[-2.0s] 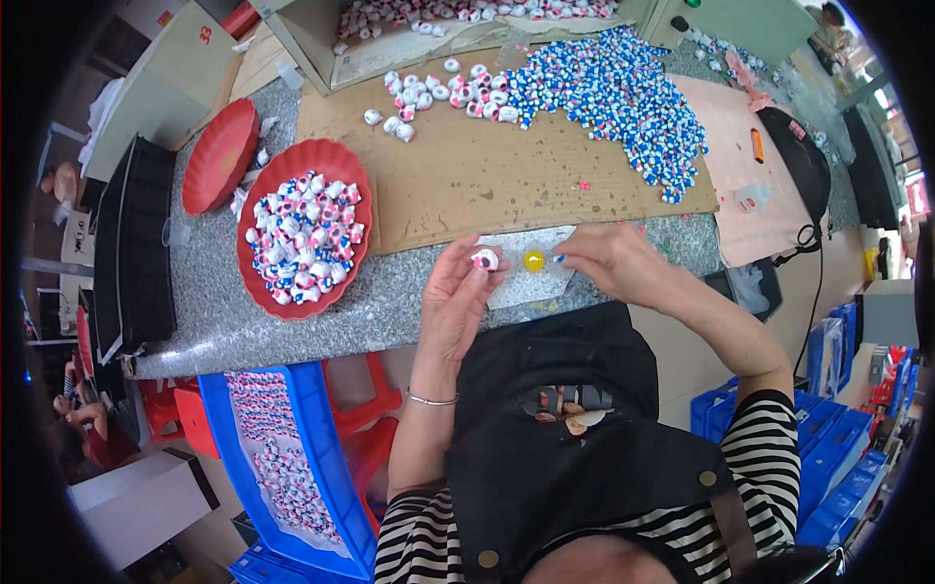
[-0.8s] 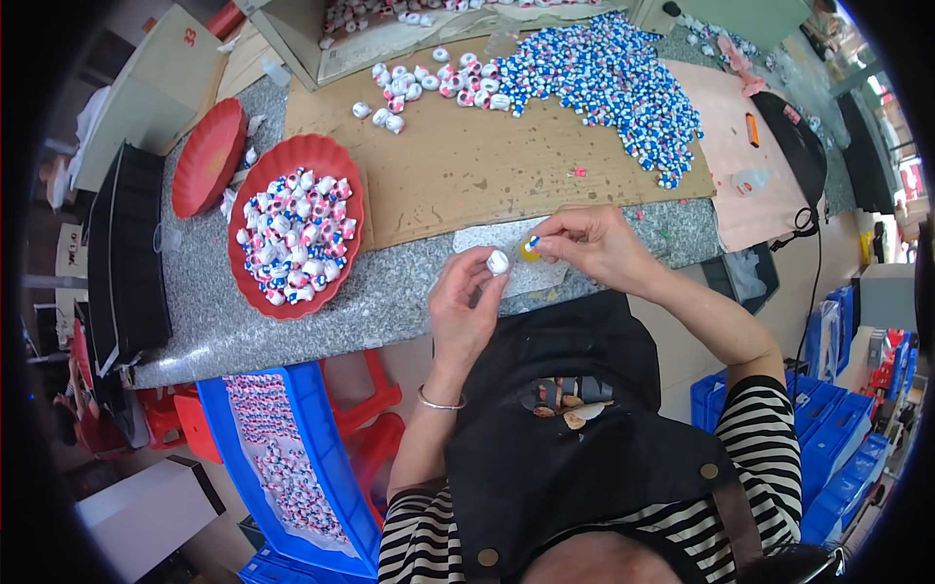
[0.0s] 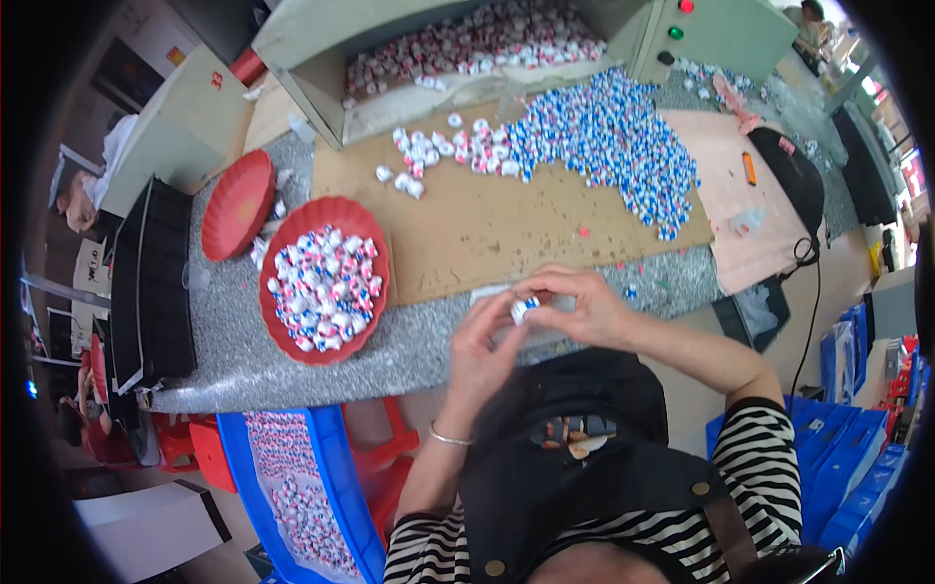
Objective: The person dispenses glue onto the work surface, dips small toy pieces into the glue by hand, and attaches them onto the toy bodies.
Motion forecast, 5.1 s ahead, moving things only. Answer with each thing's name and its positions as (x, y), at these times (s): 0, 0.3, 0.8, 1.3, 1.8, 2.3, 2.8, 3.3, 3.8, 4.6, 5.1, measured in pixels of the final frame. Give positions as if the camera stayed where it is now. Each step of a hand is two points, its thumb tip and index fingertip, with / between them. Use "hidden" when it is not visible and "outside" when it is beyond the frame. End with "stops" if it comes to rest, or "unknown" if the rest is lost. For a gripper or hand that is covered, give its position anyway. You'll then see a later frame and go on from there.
white and pink toy body: (519, 311) (409, 299) hidden hidden hidden hidden hidden hidden hidden hidden hidden
small blue and white toy piece: (530, 304) (417, 289) hidden hidden hidden hidden hidden hidden hidden hidden hidden
white and pink toy body: (415, 190) (415, 190) (457, 245) (505, 309) (495, 327) (489, 329) (533, 327) (446, 313) hidden hidden hidden
small blue and white toy piece: hidden hidden hidden hidden (585, 236) (568, 274) (546, 319) (461, 308) hidden hidden hidden
white and pink toy body: (403, 181) (403, 181) (403, 181) (403, 181) (403, 181) (403, 181) (403, 181) (403, 181) (438, 231) (498, 317) (485, 325)
small blue and white toy piece: hidden hidden hidden hidden hidden hidden hidden hidden hidden (593, 222) (567, 265)
left hand: (525, 326)/(518, 292) (406, 312)/(395, 283) (422, 194)/(418, 187) (503, 318)/(499, 291) (501, 342)/(490, 314) (498, 341)/(486, 318) (534, 340)/(532, 313) (441, 320)/(443, 303) (404, 193)/(403, 181) (503, 330)/(494, 303) (495, 339)/(482, 313)
right hand: (529, 314)/(521, 293) (542, 218)/(539, 214) (554, 205)/(551, 194) (593, 237)/(582, 229) (588, 245)/(587, 238) (563, 315)/(549, 312) (553, 324)/(544, 318) (523, 293)/(508, 284) (540, 176)/(534, 168) (597, 228)/(597, 219) (556, 313)/(553, 307)

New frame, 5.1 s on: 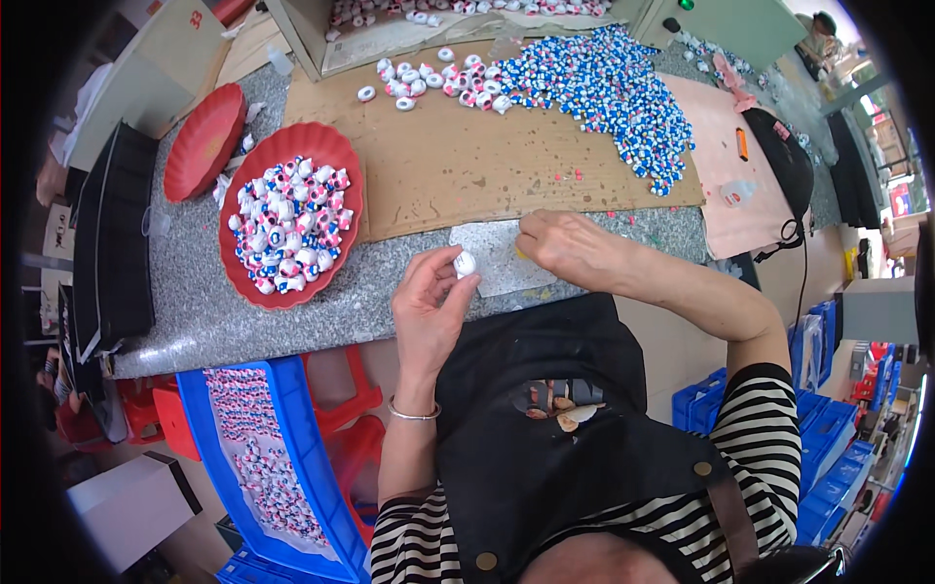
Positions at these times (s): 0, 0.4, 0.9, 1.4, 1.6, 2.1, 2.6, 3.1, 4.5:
white and pink toy body: (465, 263) (491, 262) (517, 271) (336, 169) hidden hidden hidden hidden hidden
small blue and white toy piece: (556, 205) (529, 243) (526, 269) hidden hidden hidden hidden hidden hidden
white and pink toy body: (405, 104) (405, 104) (405, 104) (405, 104) (423, 123) (478, 186) (473, 253) (476, 265) hidden
small blue and white toy piece: hidden hidden hidden hidden hidden (598, 175) (546, 250) hidden hidden
left hand: (475, 279)/(462, 250) (499, 277)/(488, 251) (514, 278)/(528, 261) (343, 180)/(334, 151) (403, 121)/(394, 106) (482, 204)/(476, 170) (480, 265)/(474, 236) (473, 279)/(467, 243) (370, 159)/(367, 134)
right hand: (542, 256)/(539, 248) (543, 254)/(539, 243) (535, 273)/(525, 263) (537, 116)/(523, 105) (539, 117)/(524, 104) (603, 183)/(599, 175) (554, 253)/(549, 241) (543, 254)/(537, 246) (524, 111)/(513, 103)

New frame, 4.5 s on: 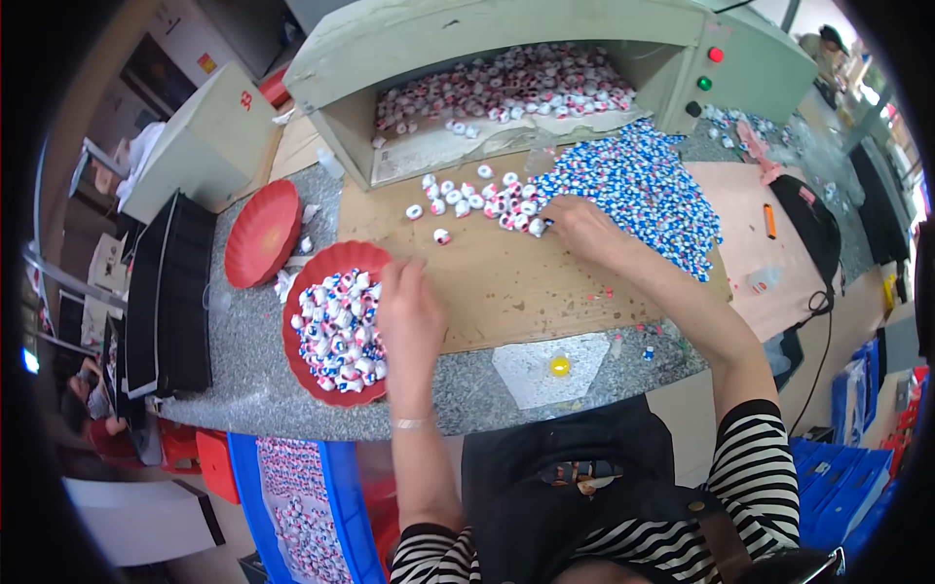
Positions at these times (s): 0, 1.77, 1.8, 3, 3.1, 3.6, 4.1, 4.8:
white and pink toy body: (441, 235) (534, 384) (538, 385) hidden hidden hidden hidden hidden
white and pink toy body: hidden hidden hidden hidden hidden (505, 228) (498, 277) (496, 283)
left hand: (418, 286)/(415, 263) (540, 395)/(530, 373) (544, 395)/(536, 372) (510, 226)/(505, 215) (506, 222)/(498, 207) (510, 235)/(501, 217) (490, 286)/(494, 256) (490, 289)/(495, 257)
right hand: (557, 226)/(547, 219) (569, 374)/(564, 372) (568, 377)/(562, 375) (542, 238)/(540, 230) (541, 233)/(542, 227) (579, 268)/(582, 269) (578, 265)/(579, 262) (577, 259)/(578, 258)

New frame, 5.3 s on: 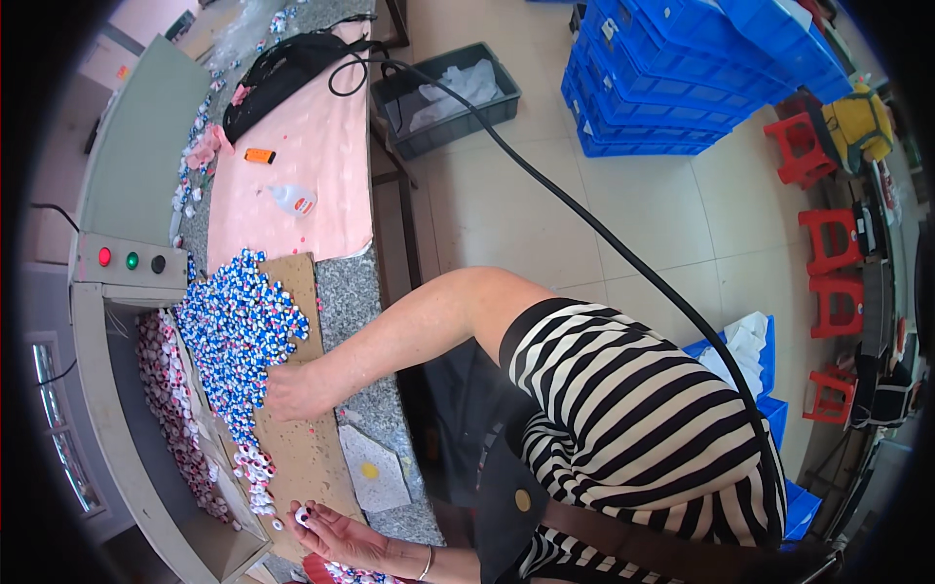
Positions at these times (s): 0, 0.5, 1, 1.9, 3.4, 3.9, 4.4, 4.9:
white and pink toy body: (304, 515) (370, 506) (384, 518) (382, 518) (382, 510) hidden hidden hidden
small blue and white toy piece: hidden hidden hidden (365, 444) (378, 500) hidden hidden hidden
white and pink toy body: hidden hidden hidden hidden hidden hidden (338, 487) (389, 512)
left hand: (304, 524)/(286, 511) (377, 517)/(357, 511) (390, 516)/(373, 517) (393, 520)/(374, 525) (389, 519)/(374, 513) (286, 480)/(280, 482) (345, 492)/(330, 484) (402, 510)/(378, 512)
right hand: (294, 411)/(292, 406) (320, 390)/(316, 384) (385, 460)/(380, 456) (370, 444)/(365, 443) (374, 489)/(366, 493) (279, 374)/(274, 377) (313, 370)/(307, 378) (344, 427)/(335, 427)

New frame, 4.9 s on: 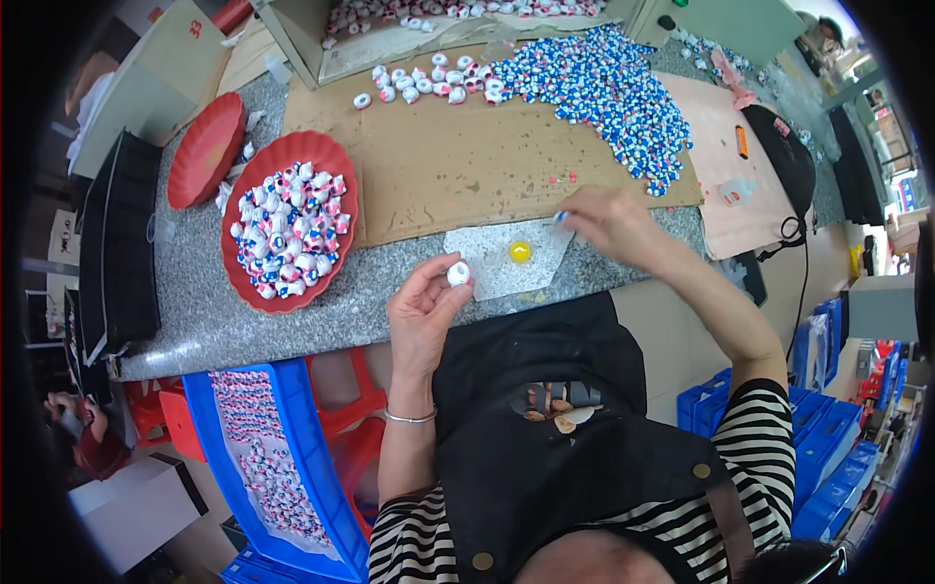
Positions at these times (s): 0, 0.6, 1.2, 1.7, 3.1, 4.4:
white and pink toy body: (459, 273) (483, 269) (506, 274) hidden hidden hidden
small blue and white toy piece: (561, 218) (523, 248) (517, 272) hidden hidden hidden
white and pink toy body: hidden hidden hidden hidden (468, 253) (466, 281)
left hand: (467, 290)/(456, 257) (488, 284)/(479, 257) (505, 280)/(522, 261) (411, 159)/(408, 141) (462, 270)/(465, 235) (467, 296)/(461, 264)
right hand: (568, 225)/(565, 213) (539, 256)/(529, 246) (529, 278)/(519, 268) (580, 131)/(567, 119) (604, 178)/(607, 176) (610, 181)/(605, 174)

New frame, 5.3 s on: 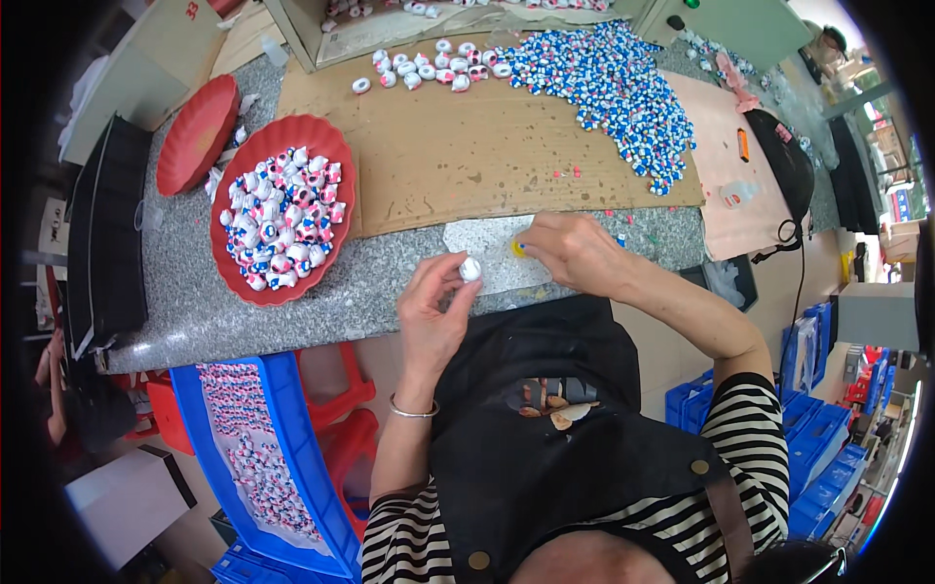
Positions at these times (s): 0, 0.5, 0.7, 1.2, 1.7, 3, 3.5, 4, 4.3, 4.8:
white and pink toy body: (469, 269) (516, 275) (507, 272) hidden hidden hidden hidden hidden hidden hidden
small blue and white toy piece: (564, 225) (530, 269) (520, 269) hidden hidden hidden hidden hidden hidden hidden
white and pink toy body: hidden hidden hidden hidden (462, 96) (514, 266) (468, 259) hidden hidden hidden
small blue and white toy piece: hidden hidden hidden hidden (602, 177) (529, 256) (485, 259) hidden hidden hidden
small blue and white toy piece: hidden hidden hidden hidden hidden hidden hidden hidden (603, 177) (545, 241)
left hand: (475, 284)/(465, 256) (512, 280)/(521, 254) (501, 276)/(519, 259) (401, 151)/(400, 132) (466, 112)/(465, 96) (513, 280)/(508, 250) (453, 262)/(466, 243) (454, 96)/(463, 82) (475, 83)/(482, 63) (438, 261)/(444, 239)
right hand: (535, 249)/(522, 241) (539, 267)/(526, 259) (528, 279)/(514, 263) (593, 138)/(585, 132) (604, 185)/(602, 175) (538, 259)/(528, 252) (520, 250)/(503, 235) (586, 144)/(578, 136) (611, 185)/(605, 175) (558, 242)/(552, 233)

